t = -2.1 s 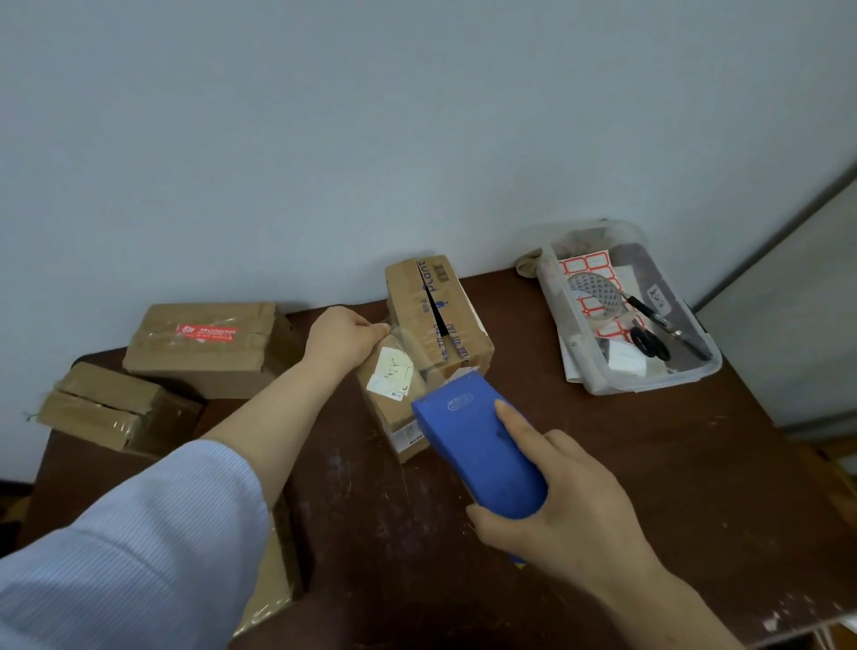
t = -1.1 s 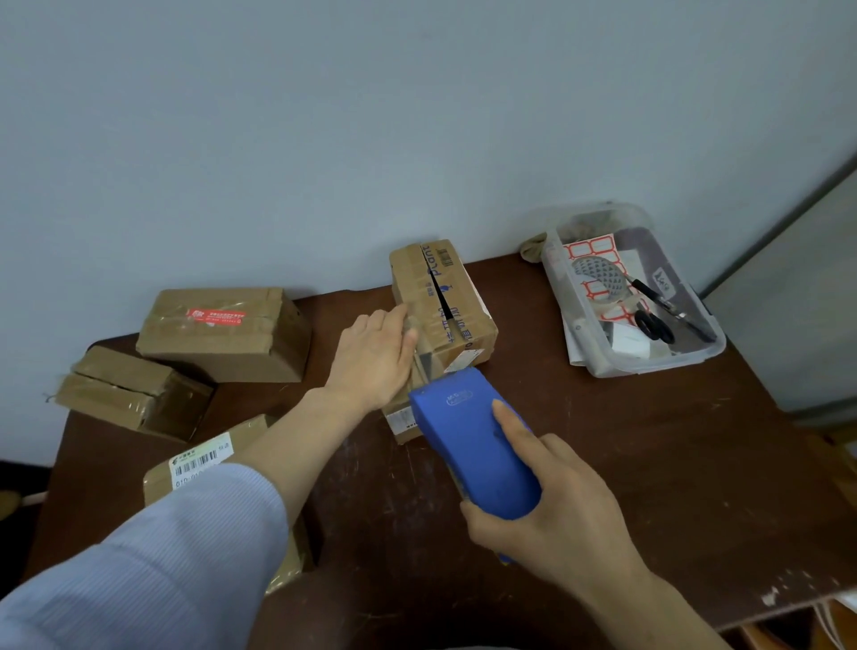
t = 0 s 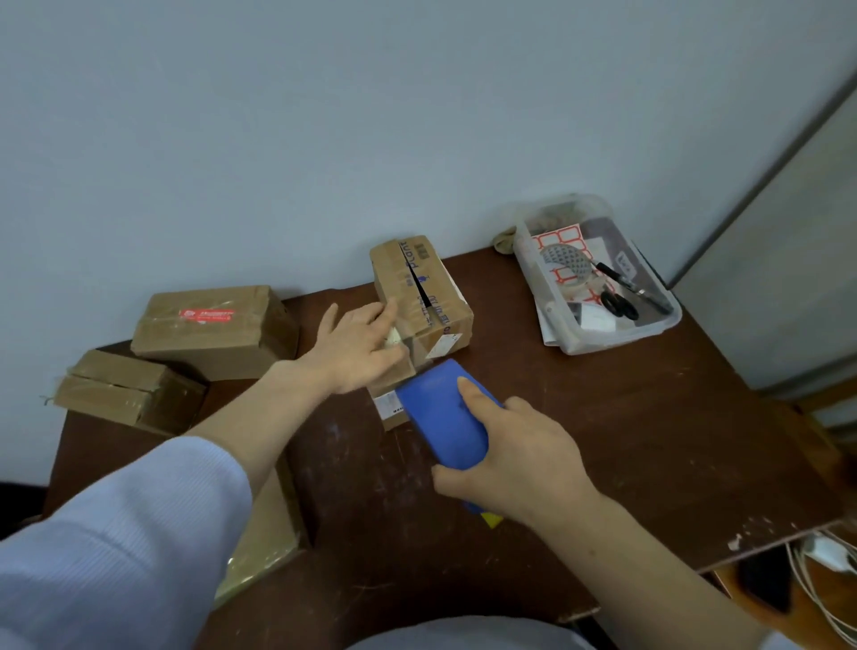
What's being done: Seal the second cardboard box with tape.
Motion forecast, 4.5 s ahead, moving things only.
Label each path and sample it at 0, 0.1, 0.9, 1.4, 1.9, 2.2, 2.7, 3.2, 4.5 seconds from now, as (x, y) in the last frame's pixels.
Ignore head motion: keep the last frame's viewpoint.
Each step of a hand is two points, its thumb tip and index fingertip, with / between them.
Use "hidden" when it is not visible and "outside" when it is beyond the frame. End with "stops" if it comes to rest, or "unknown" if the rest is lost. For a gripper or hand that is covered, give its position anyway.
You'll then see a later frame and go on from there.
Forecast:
blue tape dispenser: (453, 426) (450, 425) (469, 413) (463, 412) (445, 411) (438, 410) (419, 413) (394, 427) (396, 429)
small flat cardboard box with blue and white label: (390, 374) (389, 373) (384, 374) (386, 377) (363, 389) (358, 397) (344, 410) (344, 429) (359, 423)
left hand: (408, 341)/(393, 295) (410, 342)/(393, 297) (409, 392)/(379, 292) (412, 385)/(384, 302) (385, 395)/(346, 356) (376, 371)/(356, 344) (324, 380)/(297, 342) (375, 474)/(307, 402) (391, 460)/(323, 401)
right hand: (426, 465)/(454, 364) (419, 455)/(451, 362) (433, 411)/(460, 353) (427, 418)/(456, 354) (415, 425)/(443, 352) (407, 426)/(435, 351) (388, 437)/(415, 355) (365, 462)/(386, 374) (372, 460)/(390, 376)

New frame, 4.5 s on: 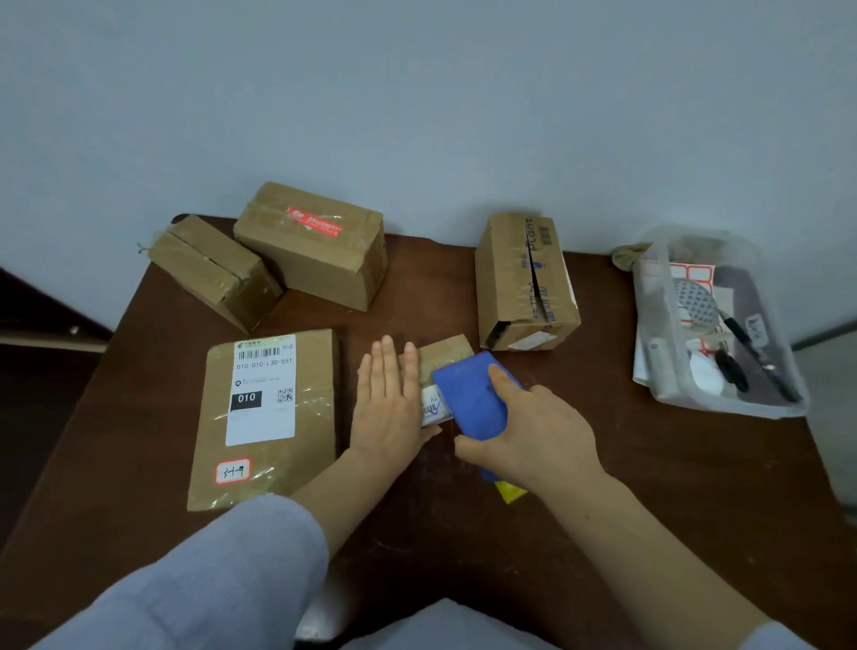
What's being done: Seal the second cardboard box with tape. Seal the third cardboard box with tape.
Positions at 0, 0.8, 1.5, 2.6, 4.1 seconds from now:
blue tape dispenser: (479, 411) (489, 369) (421, 389) (477, 324) (528, 355)
small flat cardboard box with blue and white label: (423, 385) (362, 365) (248, 411) (222, 330) (222, 330)
cardboard box with red sticker: (313, 244) (313, 244) (313, 244) (320, 242) (395, 340)
left hand: (442, 433)/(397, 349) (392, 396)/(297, 326) (323, 473)/(287, 379) (368, 274)/(355, 223) (454, 288)/(454, 297)
right hand: (450, 434)/(487, 354) (471, 388)/(514, 308) (399, 408)/(442, 326) (457, 337)/(508, 276) (536, 412)/(543, 299)

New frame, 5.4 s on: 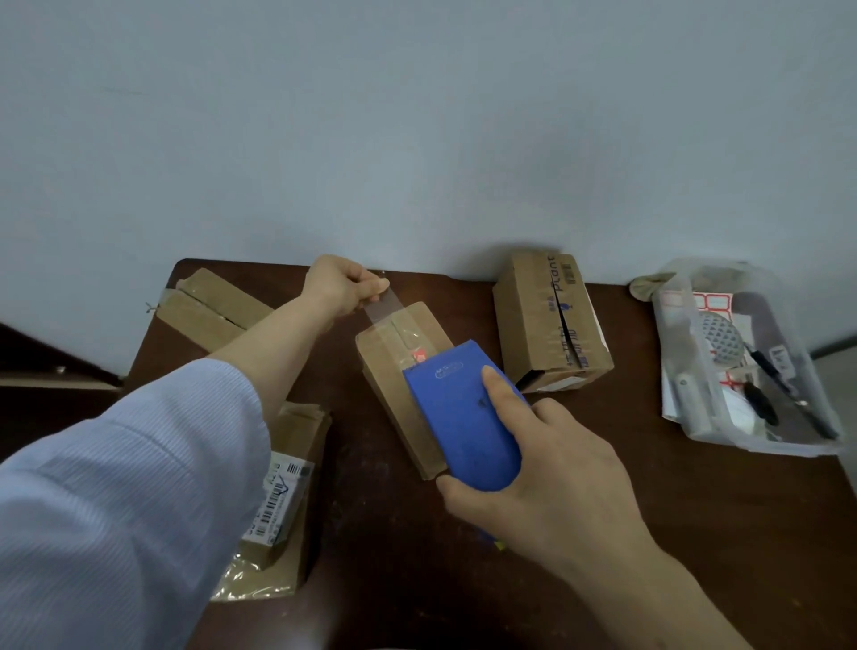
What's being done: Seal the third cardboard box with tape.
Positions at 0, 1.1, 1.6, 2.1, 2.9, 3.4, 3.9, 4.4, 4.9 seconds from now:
blue tape dispenser: (469, 422) (459, 421) (458, 423) (465, 434) (513, 516) (511, 513) (540, 554) (545, 560) (513, 534)
cardboard box with red sticker: (415, 385) (415, 385) (413, 385) (412, 388) (427, 396) (424, 393) (429, 400) stops
left hand: (386, 282)/(383, 290) (384, 316)/(379, 284) (422, 319)/(391, 294) (438, 350)/(421, 295) (446, 367)/(432, 309) (472, 408)/(442, 327) (476, 415)/(469, 344) (488, 452)/(457, 350) (494, 457)/(457, 351)
right hand: (431, 479)/(484, 348) (427, 467)/(464, 362) (428, 467)/(463, 363) (436, 477)/(469, 367) (482, 578)/(508, 441) (488, 563)/(515, 436) (516, 620)/(539, 478) (533, 637)/(557, 491) (491, 582)/(510, 461)

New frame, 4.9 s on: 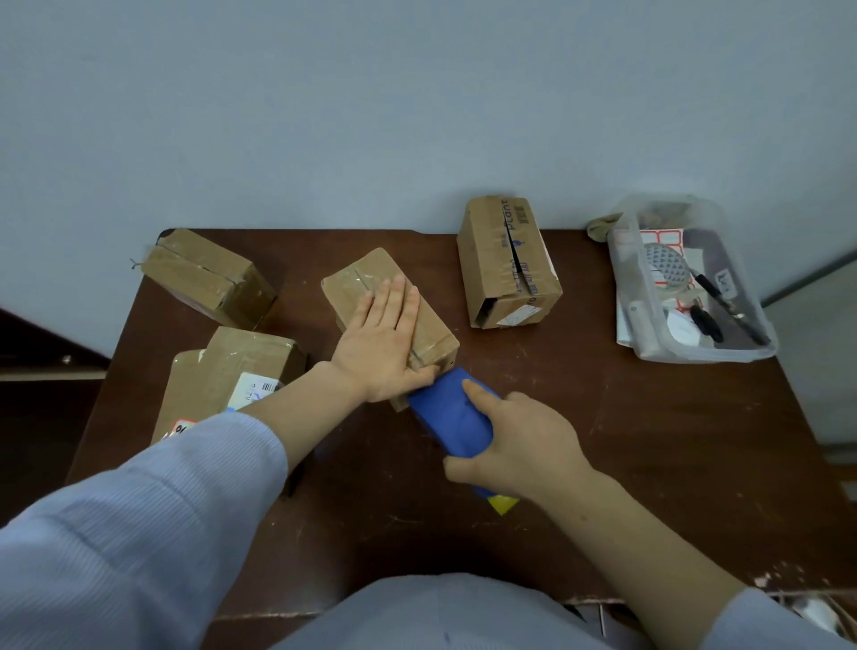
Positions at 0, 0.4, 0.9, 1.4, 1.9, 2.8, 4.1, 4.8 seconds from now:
blue tape dispenser: (461, 423) (466, 415) (498, 423) (524, 403) (594, 391) (608, 370) (586, 345) (584, 373)
cardboard box with red sticker: (390, 328) (388, 324) (387, 320) (394, 329) (426, 352) (427, 374) stops
left hand: (446, 366)/(413, 281) (445, 358)/(412, 281) (439, 371)/(422, 297) (452, 364)/(415, 289) (491, 390)/(447, 283) (556, 291)/(553, 304) (515, 275)/(515, 280) (479, 276)/(472, 283)
right hand: (439, 459)/(460, 368) (431, 424)/(453, 374) (468, 426)/(478, 361) (503, 406)/(521, 336) (580, 400)/(600, 325) (604, 449)/(634, 328) (581, 418)/(604, 292) (584, 442)/(598, 328)

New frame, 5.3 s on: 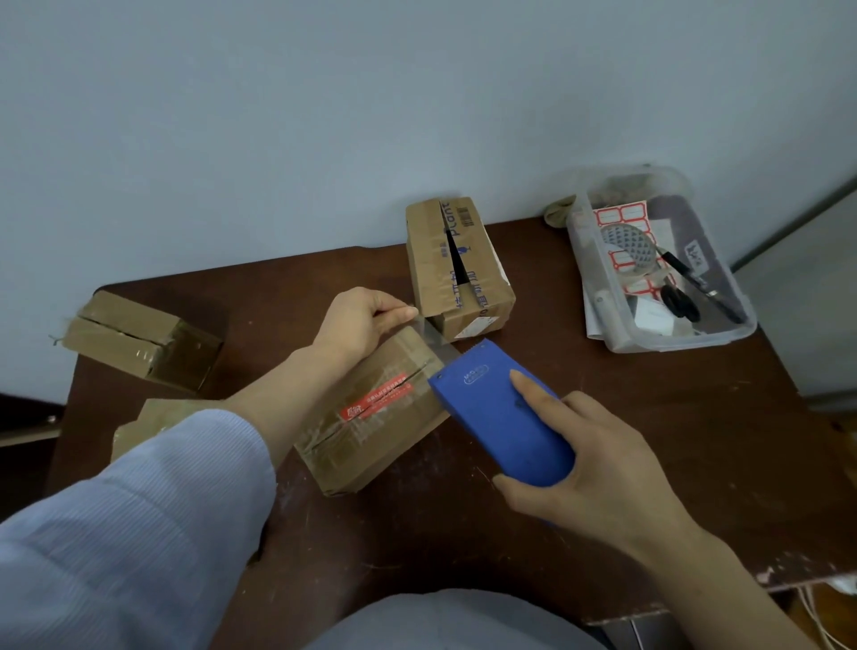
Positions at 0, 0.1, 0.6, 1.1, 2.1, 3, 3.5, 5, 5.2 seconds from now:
blue tape dispenser: (503, 417) (501, 417) (503, 418) (509, 423) (527, 465) (528, 466) (536, 425) stops
left hand: (415, 309)/(416, 313) (415, 311)/(416, 313) (381, 299)/(364, 278) (414, 328)/(410, 308) (459, 358)/(407, 308) (485, 387)/(408, 308) (474, 403)/(422, 310) (453, 357)/(443, 362) (459, 344)/(441, 329)
right hand: (495, 497)/(517, 364) (486, 487)/(521, 366) (493, 491)/(518, 368) (495, 490)/(526, 371) (513, 520)/(545, 403) (503, 497)/(521, 400) (510, 443)/(535, 363) (523, 441)/(554, 365) (520, 440)/(548, 363)

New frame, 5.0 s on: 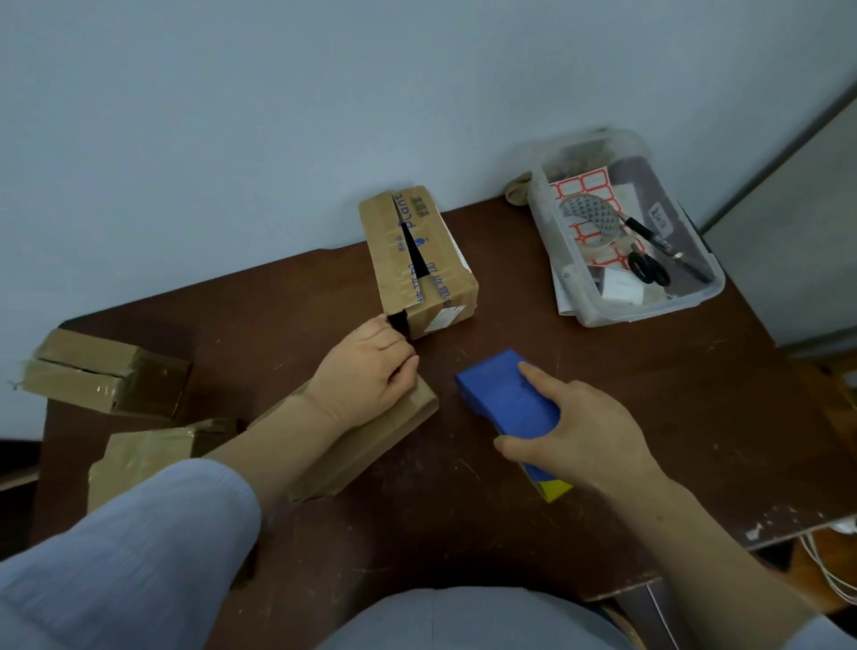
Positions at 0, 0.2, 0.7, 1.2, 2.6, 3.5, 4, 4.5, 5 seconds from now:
blue tape dispenser: (514, 414) (510, 411) (509, 410) (518, 407) (522, 423) (531, 419) (482, 413) (467, 439) (454, 439)
cardboard box with red sticker: (348, 426) (345, 427) (344, 420) (346, 424) (333, 457) (299, 449) stops
left hand: (416, 354)/(410, 360) (420, 341)/(403, 326) (413, 320)/(393, 344) (449, 366)/(412, 364) (325, 458)/(360, 334) (396, 321)/(452, 381) (410, 321)/(415, 325) (343, 291)/(334, 301) (350, 299)/(346, 306)
right hand: (491, 433)/(518, 350) (488, 432)/(513, 349) (487, 428)/(512, 347) (497, 426)/(524, 344) (499, 443)/(527, 352) (540, 504)/(550, 366) (486, 503)/(492, 351) (468, 539)/(474, 384) (434, 526)/(456, 403)

